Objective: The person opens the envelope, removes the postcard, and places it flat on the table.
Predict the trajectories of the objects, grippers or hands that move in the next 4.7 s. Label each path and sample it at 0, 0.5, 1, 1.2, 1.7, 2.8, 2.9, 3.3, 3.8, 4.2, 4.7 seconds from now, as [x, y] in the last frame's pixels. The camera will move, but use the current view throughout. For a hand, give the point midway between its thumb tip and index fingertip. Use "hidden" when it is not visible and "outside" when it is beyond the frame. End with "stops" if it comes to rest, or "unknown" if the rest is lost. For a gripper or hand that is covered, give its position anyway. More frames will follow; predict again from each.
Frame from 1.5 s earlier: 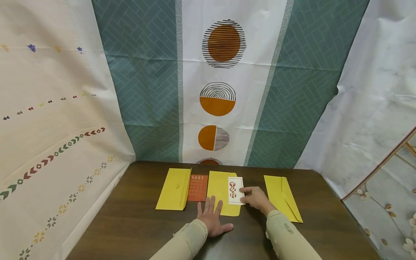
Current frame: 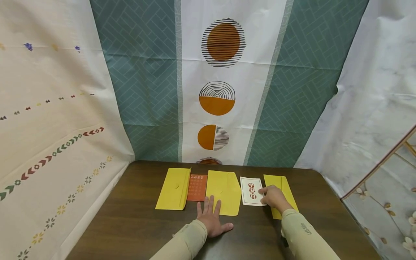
left hand: [225, 214] [225, 213] [224, 214] [225, 214] [270, 231] [278, 234] stops
right hand: [260, 197] [260, 197] [256, 197] [265, 193] [290, 201] [290, 198] [292, 200] [287, 202] [288, 196] [287, 200] [285, 201]

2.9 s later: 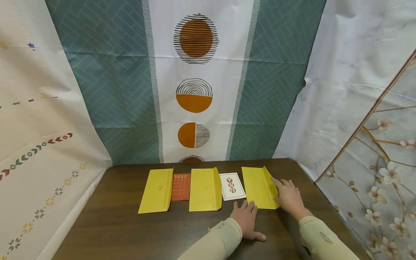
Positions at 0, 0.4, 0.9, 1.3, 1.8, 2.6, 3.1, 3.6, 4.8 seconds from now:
blue "Have a good day" postcard: hidden hidden hidden hidden hidden hidden hidden [264, 181] [271, 186]

